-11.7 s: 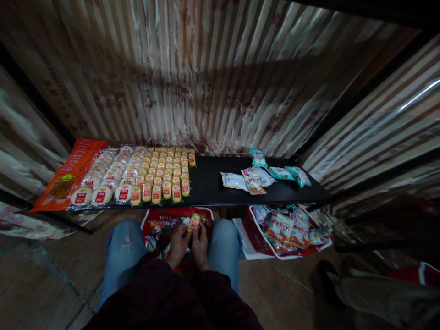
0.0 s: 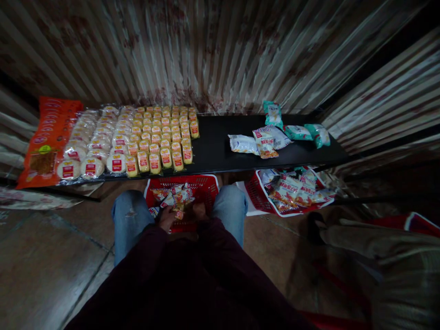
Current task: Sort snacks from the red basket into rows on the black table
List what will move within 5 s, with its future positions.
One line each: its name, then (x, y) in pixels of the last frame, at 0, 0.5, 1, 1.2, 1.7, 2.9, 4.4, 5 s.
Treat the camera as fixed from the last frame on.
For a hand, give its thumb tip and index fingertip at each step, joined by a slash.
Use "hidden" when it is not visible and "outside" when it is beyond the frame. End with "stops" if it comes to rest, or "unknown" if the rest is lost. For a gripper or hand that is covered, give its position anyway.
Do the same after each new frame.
small yellow cake packet with red label: (178, 214) (180, 202) (183, 199) (182, 198) (184, 196) (192, 193) (200, 188) (199, 186)
left hand: (178, 212)/(176, 208) (178, 205)/(175, 203) (177, 200)/(175, 197) (176, 199)/(175, 195) (175, 194)/(175, 191) (191, 205)/(186, 197) (200, 199)/(197, 193) (198, 197)/(196, 192)

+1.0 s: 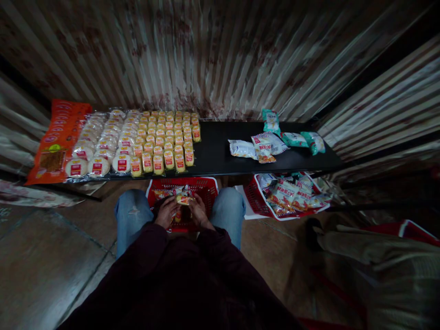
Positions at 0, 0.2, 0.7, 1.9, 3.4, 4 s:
small yellow cake packet with red label: (183, 200) (182, 198) (184, 197) (193, 194) (200, 188) (199, 187)
left hand: (177, 201)/(175, 198) (177, 199)/(175, 196) (177, 194)/(176, 191) (192, 205)/(187, 198) (200, 199)/(197, 194) (198, 197)/(196, 193)
right hand: (189, 200)/(194, 194) (190, 199)/(193, 194) (191, 200)/(192, 196) (197, 196)/(198, 191) (204, 193)/(203, 190) (203, 193)/(204, 191)

